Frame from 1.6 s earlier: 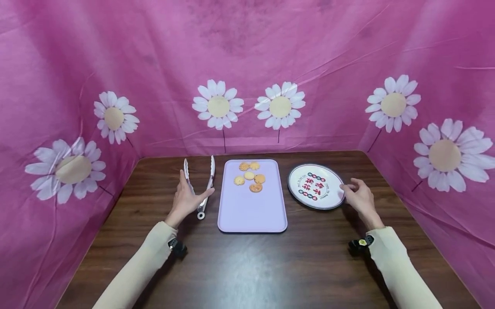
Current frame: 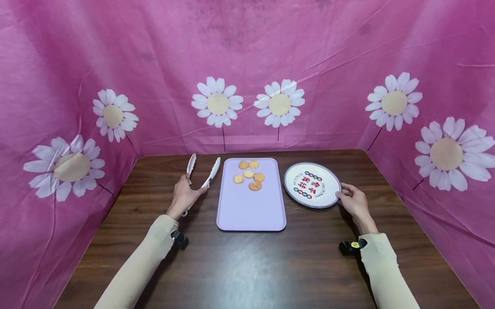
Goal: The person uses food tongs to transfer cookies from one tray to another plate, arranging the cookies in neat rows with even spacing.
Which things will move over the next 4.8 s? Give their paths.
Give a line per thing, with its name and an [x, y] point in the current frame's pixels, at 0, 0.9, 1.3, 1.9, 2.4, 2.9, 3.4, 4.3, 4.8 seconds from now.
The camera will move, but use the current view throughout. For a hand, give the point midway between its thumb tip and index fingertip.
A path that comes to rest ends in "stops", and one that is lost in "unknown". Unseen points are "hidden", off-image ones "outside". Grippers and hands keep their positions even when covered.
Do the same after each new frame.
white-tipped metal food tongs: [200, 178] [203, 174] [206, 174] [219, 179] [224, 180] [227, 182] stops
left hand: [201, 183] [203, 182] [204, 178] [217, 183] [220, 186] [221, 190] stops

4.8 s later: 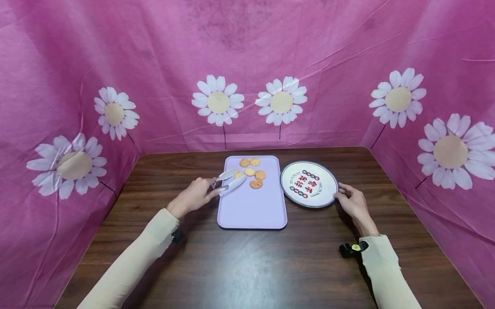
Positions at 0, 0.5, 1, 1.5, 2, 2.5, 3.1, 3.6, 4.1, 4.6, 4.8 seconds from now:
white-tipped metal food tongs: [227, 182] [228, 182] [230, 179] [241, 174] [262, 172] [287, 173] [300, 174] [309, 174] [309, 175] [308, 173] [306, 172]
pale yellow round cookie: [238, 175] [239, 175] [242, 171] [253, 168] [275, 167] [298, 168] [309, 171] [319, 173] stops
left hand: [222, 190] [222, 190] [225, 186] [236, 179] [258, 176] [282, 177] [295, 177] [304, 180] [304, 179] [304, 175] [301, 173]

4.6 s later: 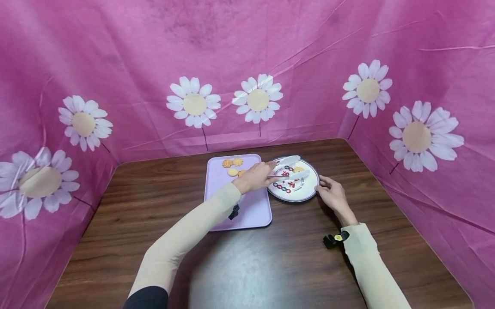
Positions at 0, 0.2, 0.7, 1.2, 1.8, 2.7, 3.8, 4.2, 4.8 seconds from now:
white-tipped metal food tongs: [288, 168] [286, 167] [273, 164] [253, 165] [237, 171] [225, 183] stops
left hand: [284, 171] [282, 170] [269, 167] [251, 169] [232, 176] [220, 187] stops

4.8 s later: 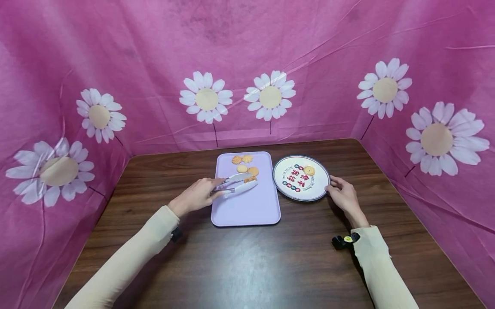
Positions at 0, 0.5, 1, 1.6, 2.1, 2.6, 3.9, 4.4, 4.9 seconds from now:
white-tipped metal food tongs: [236, 184] [237, 184] [238, 179] [250, 174] [269, 172] [278, 171] [284, 172] [282, 170] [269, 163]
orange-brown round cookie: [250, 179] [250, 180] [252, 175] [265, 170] [282, 169] [291, 169] [296, 169] stops
left hand: [229, 188] [230, 187] [231, 183] [244, 177] [262, 175] [273, 175] [277, 176] [277, 173] [266, 166]

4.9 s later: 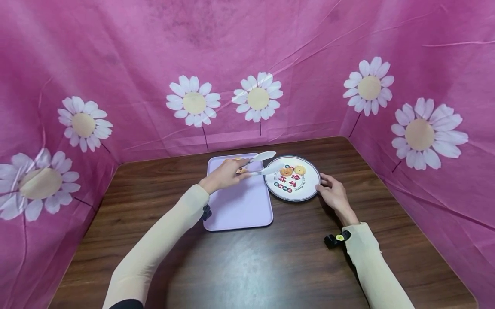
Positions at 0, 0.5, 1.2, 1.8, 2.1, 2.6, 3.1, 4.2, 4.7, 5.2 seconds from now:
white-tipped metal food tongs: [259, 165] [246, 167] [236, 174] [236, 177] [236, 177] [234, 178] [233, 180] [232, 180] [232, 180] [237, 174]
left hand: [257, 168] [242, 170] [231, 179] [231, 182] [229, 183] [229, 183] [228, 185] [227, 186] [226, 184] [232, 179]

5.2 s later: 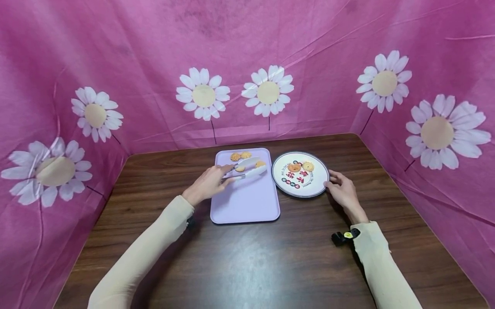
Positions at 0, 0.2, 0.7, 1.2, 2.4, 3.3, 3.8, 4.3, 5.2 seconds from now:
white-tipped metal food tongs: [245, 169] [251, 168] [263, 169] [268, 168] [270, 168] [254, 163] [239, 163] [230, 167] [227, 172]
golden round cookie: [260, 164] [264, 163] [276, 165] [280, 166] stops
left hand: [240, 174] [245, 173] [257, 172] [261, 173] [264, 172] [250, 168] [236, 167] [224, 173] [221, 178]

